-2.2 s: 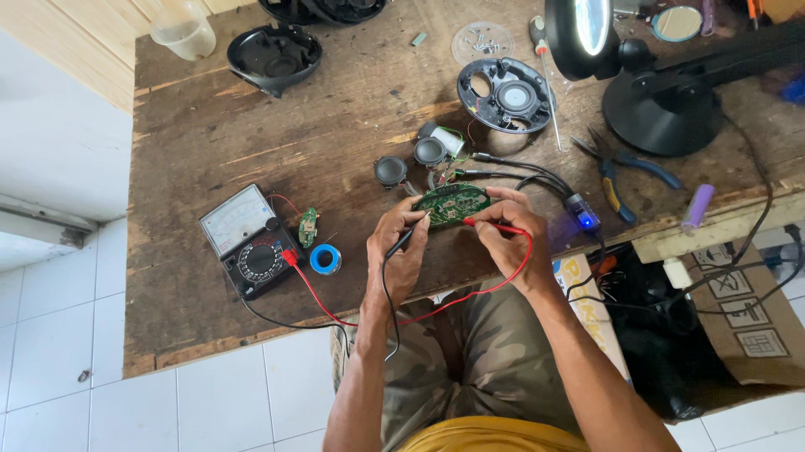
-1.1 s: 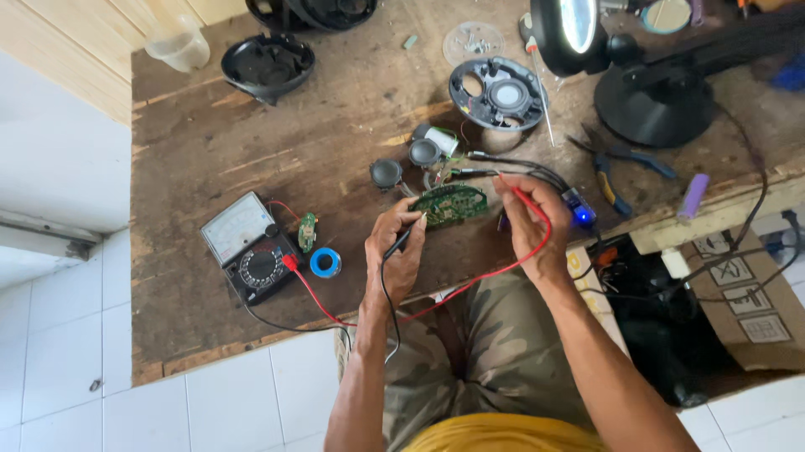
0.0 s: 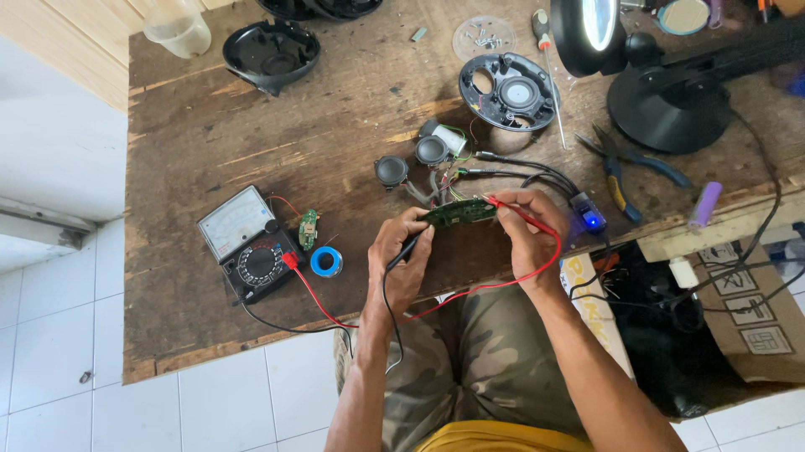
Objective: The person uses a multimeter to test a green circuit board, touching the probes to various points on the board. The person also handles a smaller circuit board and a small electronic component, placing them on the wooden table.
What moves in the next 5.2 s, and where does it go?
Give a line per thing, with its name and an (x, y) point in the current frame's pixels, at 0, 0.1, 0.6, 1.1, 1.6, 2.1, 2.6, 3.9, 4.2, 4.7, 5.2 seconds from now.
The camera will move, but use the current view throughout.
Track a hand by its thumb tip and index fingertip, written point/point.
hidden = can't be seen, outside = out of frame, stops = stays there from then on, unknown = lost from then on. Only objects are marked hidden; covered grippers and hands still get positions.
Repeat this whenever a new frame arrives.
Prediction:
large green circuit board: (458, 212) (459, 215) (460, 230) (456, 240) (447, 226) (447, 226) (453, 229) stops
red multimeter probe: (508, 210) (509, 213) (522, 227) (513, 236) (493, 222) (490, 219) (519, 230) (495, 251) (490, 258) (503, 240) (507, 229)
black multimeter probe: (406, 249) (407, 251) (410, 266) (389, 272) (388, 247) (394, 243) (392, 250) stops
left hand: (431, 229)/(429, 225) (431, 231)/(430, 227) (437, 250)/(434, 246) (418, 255)/(418, 251) (406, 232)/(401, 223) (424, 229)/(422, 224) (421, 234)/(420, 230) stops
right hand: (502, 206)/(500, 198) (505, 208)/(503, 202) (511, 219)/(501, 208) (487, 241)/(488, 219) (473, 235)/(472, 207) (478, 230)/(468, 204) (503, 220)/(496, 202) (481, 248)/(482, 246) (478, 258)/(479, 256) (490, 237)/(492, 234) (495, 228)/(496, 220)

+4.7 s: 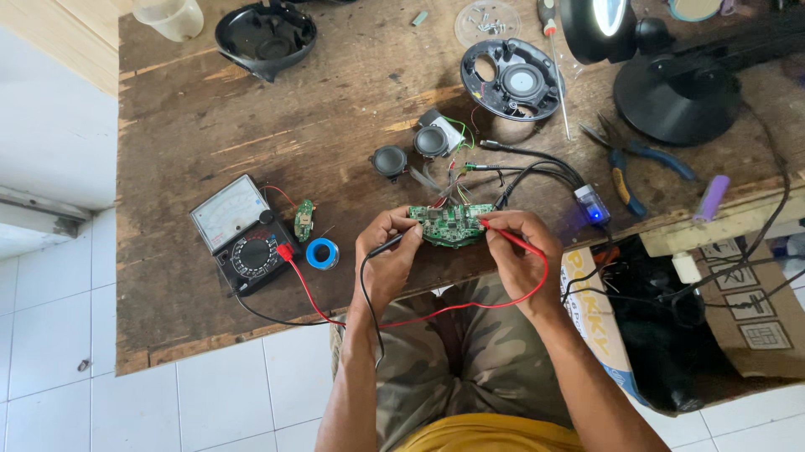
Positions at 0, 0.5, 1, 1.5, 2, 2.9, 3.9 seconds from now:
red multimeter probe: (503, 234) (507, 222) (511, 225) (511, 219) (519, 214) (529, 212) (492, 221)
right hand: (490, 230)/(492, 227) (495, 220)/(496, 213) (499, 226)/(502, 222) (500, 218)/(503, 212) (511, 212)/(513, 211) (520, 210)/(517, 204) (478, 221)/(480, 213)

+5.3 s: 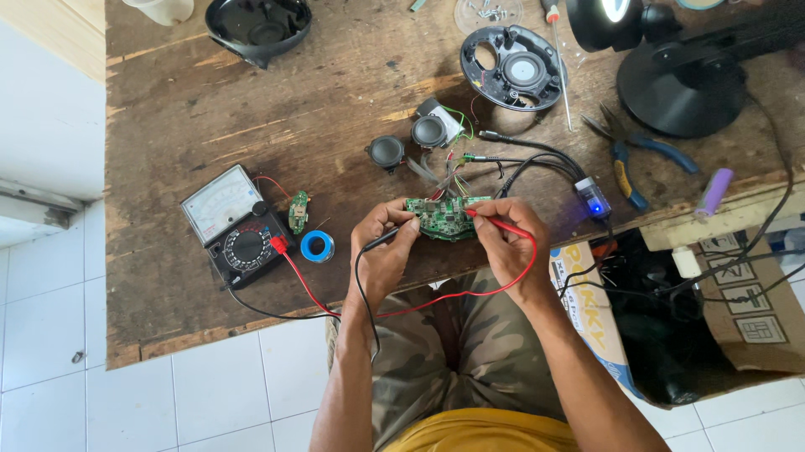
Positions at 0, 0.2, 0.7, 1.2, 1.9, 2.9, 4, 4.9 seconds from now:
large green circuit board: (445, 217) (446, 217) (446, 217) (445, 216) (445, 216) (445, 191) (456, 186) (454, 186)
red multimeter probe: (491, 221) (489, 223) (486, 223) (485, 224) (493, 222) (489, 175) (513, 194) (503, 199)
black multimeter probe: (382, 237) (383, 237) (383, 237) (382, 236) (382, 237) (384, 228) (396, 223) (396, 221)
left hand: (414, 221)/(412, 215) (413, 221)/(413, 215) (413, 220)/(412, 215) (413, 221)/(412, 215) (415, 219)/(414, 214) (411, 205)/(410, 198) (422, 203)/(423, 196) (421, 200)/(423, 193)
right hand: (478, 216)/(481, 211) (476, 220)/(478, 215) (475, 221)/(475, 216) (473, 220)/(474, 217) (462, 238)/(466, 211) (466, 177)/(459, 170) (501, 191)/(500, 179) (496, 196)/(495, 188)

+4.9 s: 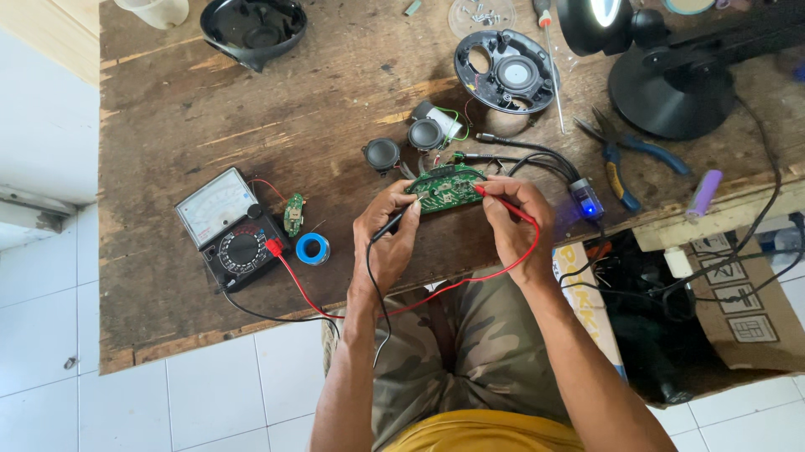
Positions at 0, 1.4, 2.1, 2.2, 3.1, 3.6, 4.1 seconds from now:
red multimeter probe: (497, 201) (505, 207) (512, 208) (512, 209) (499, 207) (499, 206) (494, 210)
right hand: (490, 198)/(489, 191) (493, 205)/(492, 200) (502, 203)/(501, 200) (501, 206)/(500, 203) (488, 205)/(484, 201) stops

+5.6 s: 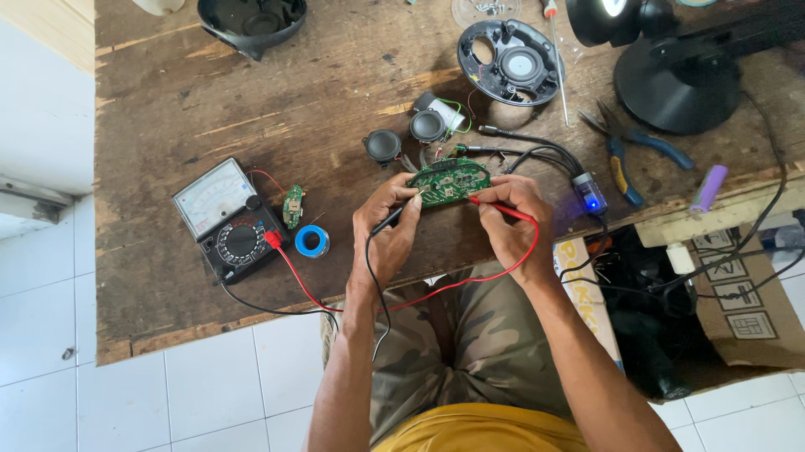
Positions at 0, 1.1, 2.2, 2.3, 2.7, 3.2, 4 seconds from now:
large green circuit board: (450, 182) (452, 180) (447, 208) (444, 207) (445, 210) (459, 204) (474, 193)
red multimeter probe: (494, 207) (491, 235) (502, 205) (502, 200) (498, 205) (518, 162) (522, 171)
black multimeter probe: (389, 217) (389, 217) (401, 243) (400, 243) (401, 244) (403, 240) (438, 192)
left hand: (417, 196)/(419, 189) (417, 196)/(419, 189) (435, 213)/(437, 206) (435, 212)/(438, 207) (435, 215)/(438, 211) (438, 212)/(439, 207) (475, 168)/(477, 147)
right hand: (484, 205)/(483, 199) (460, 224)/(462, 194) (464, 203)/(463, 204) (463, 202)/(460, 206) (461, 207)/(468, 214) (493, 155)/(488, 149) (480, 172)/(477, 155)

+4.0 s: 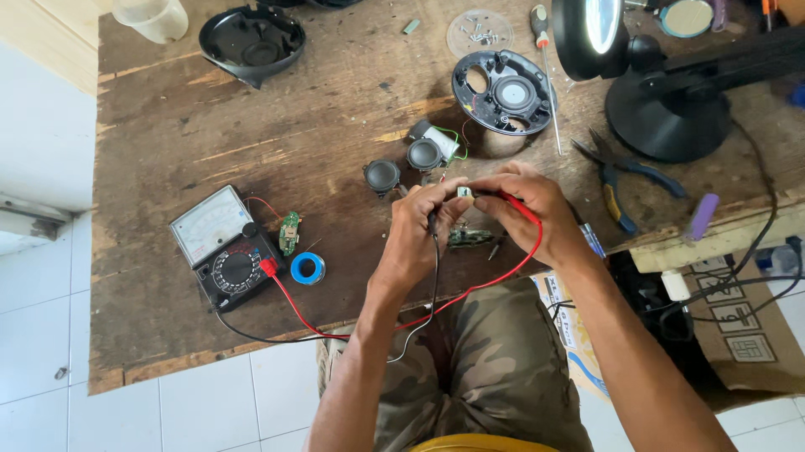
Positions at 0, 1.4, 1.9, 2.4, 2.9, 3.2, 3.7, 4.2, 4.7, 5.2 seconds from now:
large green circuit board: (468, 236) (468, 236) (468, 236) (468, 236) (460, 235) (453, 233) (438, 240) stops
red multimeter probe: (516, 203) (507, 208) (603, 284) (632, 232) (622, 189) (630, 195) (480, 212) stops
black multimeter probe: (433, 223) (436, 227) (442, 224) (404, 255) (412, 278) (407, 277) stops
USB tester with blue light: (591, 241) (591, 241) (591, 241) (604, 185) (596, 178) (584, 195) stops
small green charging port board: (464, 191) (459, 188) (467, 182) (447, 181) stops
left hand: (469, 201)/(471, 181) (465, 196)/(467, 174) (435, 211)/(454, 169) (417, 216)/(421, 193) (437, 245)/(433, 219) (421, 235)/(427, 235) stops
right hand: (474, 204)/(471, 187) (465, 190)/(466, 182) (565, 272)/(595, 244) (606, 204)/(628, 235) (577, 201)/(597, 159) (598, 166)/(590, 157) (450, 219)/(456, 229) stops

